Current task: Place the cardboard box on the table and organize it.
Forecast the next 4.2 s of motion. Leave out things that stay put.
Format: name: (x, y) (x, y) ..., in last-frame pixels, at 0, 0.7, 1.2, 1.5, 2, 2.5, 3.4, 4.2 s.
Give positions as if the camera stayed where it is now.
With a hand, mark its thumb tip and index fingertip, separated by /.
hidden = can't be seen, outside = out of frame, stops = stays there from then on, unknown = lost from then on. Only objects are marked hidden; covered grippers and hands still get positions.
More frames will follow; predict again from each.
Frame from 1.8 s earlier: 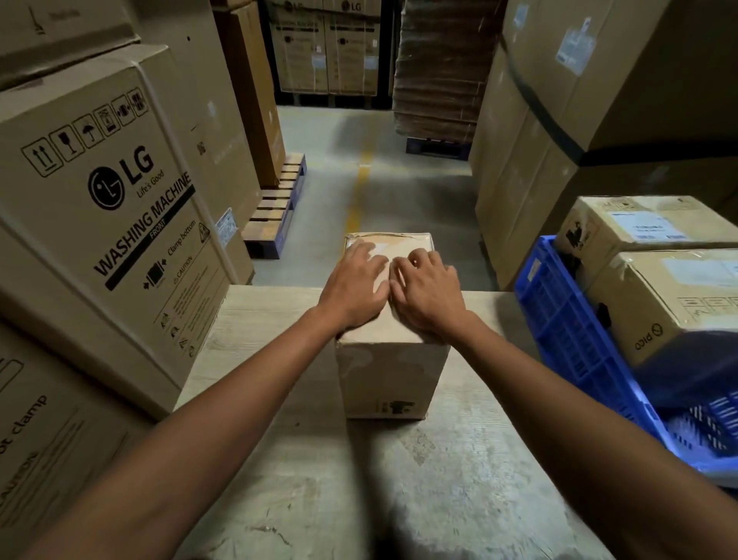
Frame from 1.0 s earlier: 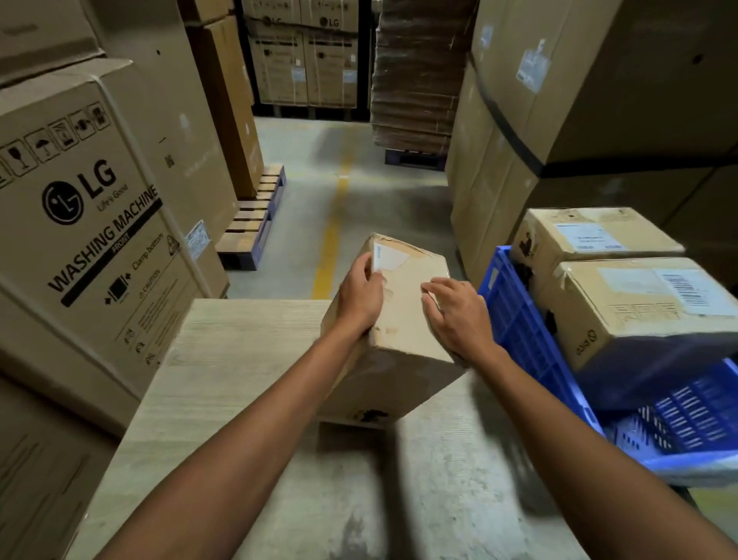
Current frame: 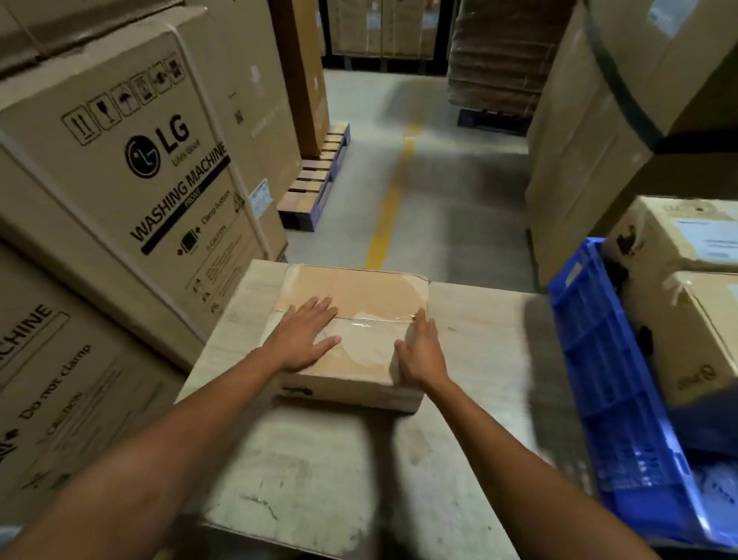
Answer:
cardboard box with wide pale tape marks: (349, 335) (277, 279) (270, 282) stops
left hand: (339, 334)/(335, 305) (251, 280)/(257, 254) (265, 272)/(270, 235) (360, 319)/(373, 261) outside unknown
right hand: (398, 341)/(421, 312) (284, 280)/(307, 261) (289, 271)/(315, 244) (366, 311)/(410, 272) outside unknown

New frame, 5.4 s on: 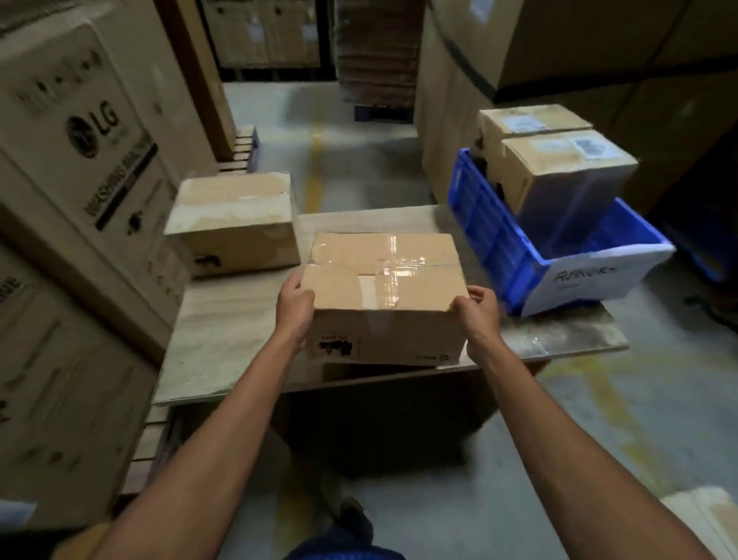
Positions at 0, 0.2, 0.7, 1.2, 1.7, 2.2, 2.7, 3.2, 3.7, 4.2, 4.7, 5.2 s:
PICO cardboard box with clear tape and shipping label: (385, 297) (375, 290) (372, 270) (375, 267) (374, 268) (374, 268) (374, 268) (374, 268) (374, 268) (374, 269) (373, 229) (376, 231)
left hand: (312, 297)/(322, 272) (305, 307)/(312, 278) (335, 289)/(327, 271) (351, 278)/(343, 261) (362, 267)/(348, 247) (364, 255)/(352, 237) (370, 248)/(359, 225) (350, 257)/(341, 241) (359, 262)/(329, 235) (325, 229)/(306, 234) (313, 211)/(299, 227) (332, 231)/(334, 224)
right hand: (453, 302)/(464, 289) (431, 310)/(443, 292) (405, 283)/(411, 274) (392, 279)/(402, 278) (385, 266)/(393, 252) (365, 259)/(366, 241) (374, 252)/(395, 229) (395, 260)/(400, 256) (369, 268)/(388, 257) (401, 223)/(430, 221) (426, 208)/(446, 227) (391, 224)/(399, 213)

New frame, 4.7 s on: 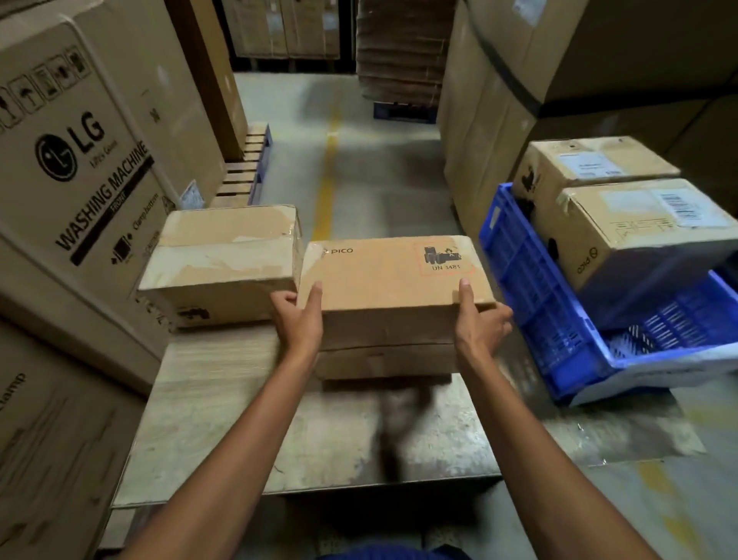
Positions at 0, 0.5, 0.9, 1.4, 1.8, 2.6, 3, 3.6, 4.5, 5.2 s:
PICO cardboard box with clear tape and shipping label: (392, 303) (396, 308) (395, 310) (395, 310) (395, 310) (395, 310) (395, 310) (398, 316) (395, 332) (396, 327)
left hand: (317, 281)/(299, 299) (340, 313)/(343, 302) (351, 313)/(352, 308) (372, 293)/(365, 274) (408, 293)/(403, 270) (423, 311)/(416, 286) (366, 283)/(327, 265) (350, 287)/(308, 263) (339, 351)/(323, 326) (361, 345)/(352, 314)
right hand: (463, 283)/(486, 304) (417, 306)/(427, 288) (377, 310)/(385, 306) (377, 294)/(376, 275) (415, 292)/(422, 267) (429, 312)/(422, 297) (433, 297)/(467, 271) (441, 293)/(482, 270) (448, 349)/(476, 336) (367, 342)/(376, 316)

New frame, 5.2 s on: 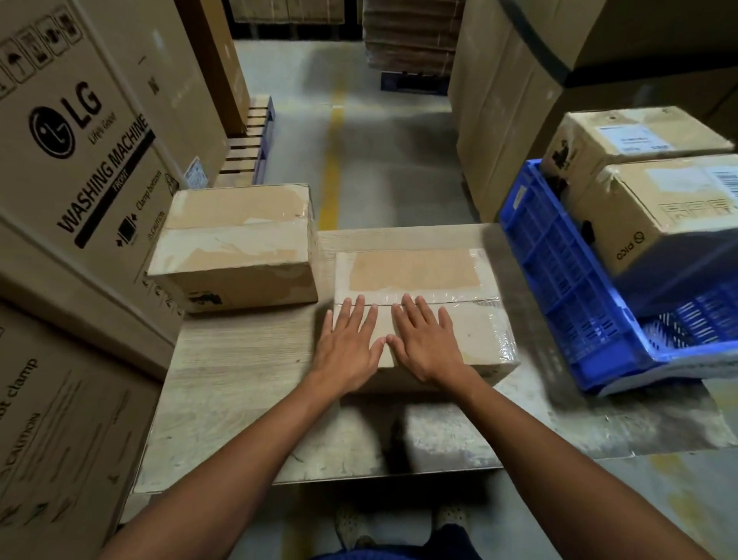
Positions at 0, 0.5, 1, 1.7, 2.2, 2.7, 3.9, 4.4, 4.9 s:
left hand: (384, 335)/(373, 302) (381, 302)/(381, 274) (411, 294)/(408, 266) (416, 325)/(407, 299) (441, 335)/(439, 305) (462, 305)/(460, 281) (356, 279)/(325, 267) (326, 241)/(321, 250) (328, 317)/(314, 296)
right hand: (391, 333)/(398, 304) (384, 313)/(401, 278) (415, 305)/(437, 269) (425, 327)/(436, 301) (453, 335)/(469, 310) (465, 313)/(467, 285) (456, 300)/(470, 265) (483, 239)/(499, 234) (479, 307)/(501, 315)

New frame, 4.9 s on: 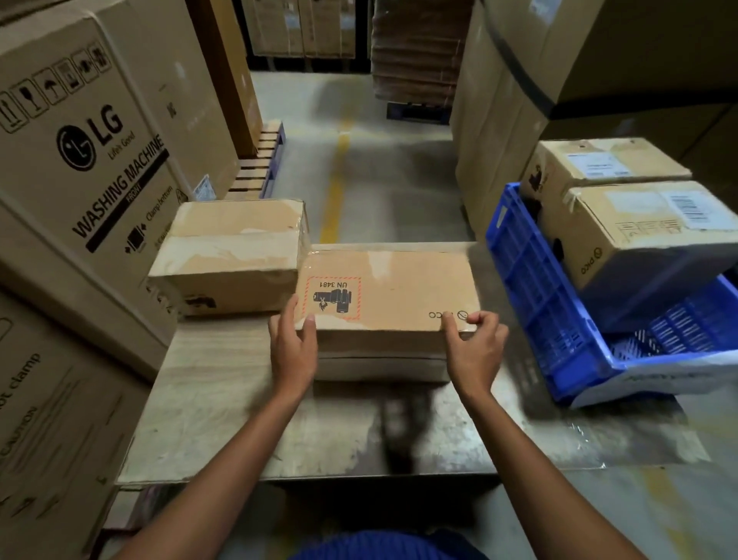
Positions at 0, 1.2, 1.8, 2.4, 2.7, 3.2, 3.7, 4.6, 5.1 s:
left hand: (307, 317)/(296, 298) (357, 279)/(354, 273) (393, 304)/(388, 304) (426, 318)/(426, 308) (422, 295)/(423, 291) (385, 271)/(376, 249) (346, 269)/(331, 262) (336, 351)/(329, 348) (360, 333)/(358, 306)
right hand: (447, 312)/(468, 320) (358, 293)/(363, 273) (400, 302)/(405, 303) (437, 322)/(443, 313) (431, 291)/(443, 292) (417, 278)/(439, 265) (433, 276)/(455, 263) (437, 344)/(446, 345) (364, 339)/(381, 326)

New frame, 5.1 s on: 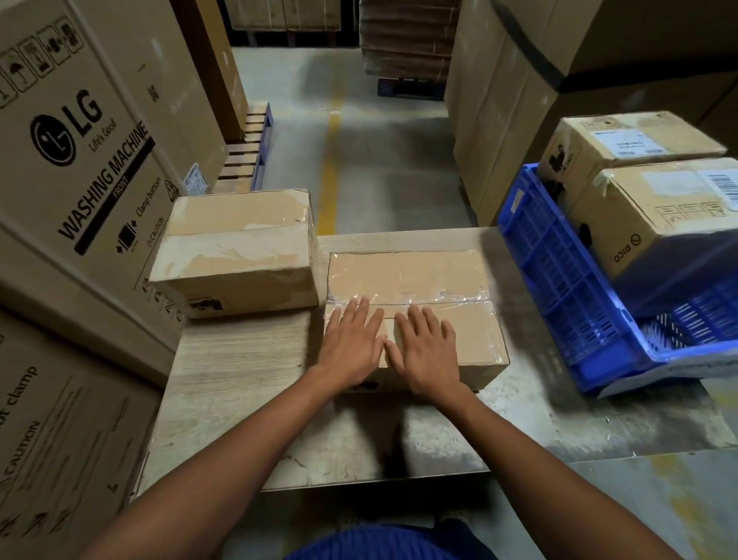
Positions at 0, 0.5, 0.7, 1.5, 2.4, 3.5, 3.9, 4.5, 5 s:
PICO cardboard box with clear tape and shipping label: (413, 316) (413, 316) (413, 316) (413, 316) (440, 286) (386, 291) (388, 292) (385, 292) (392, 294)
left hand: (383, 333)/(378, 304) (380, 313)/(376, 282) (391, 304)/(384, 284) (422, 326)/(414, 297) (371, 309)/(365, 302) (376, 290)/(376, 285) (383, 269)/(382, 259) (353, 221)/(344, 203) (312, 254)/(362, 261)
right hand: (389, 341)/(403, 324) (385, 319)/(390, 291) (395, 308)/(401, 282) (432, 327)/(434, 314) (445, 264)/(448, 235) (403, 292)/(403, 290) (387, 270)/(397, 262) (403, 230)/(421, 209) (469, 248)/(417, 261)

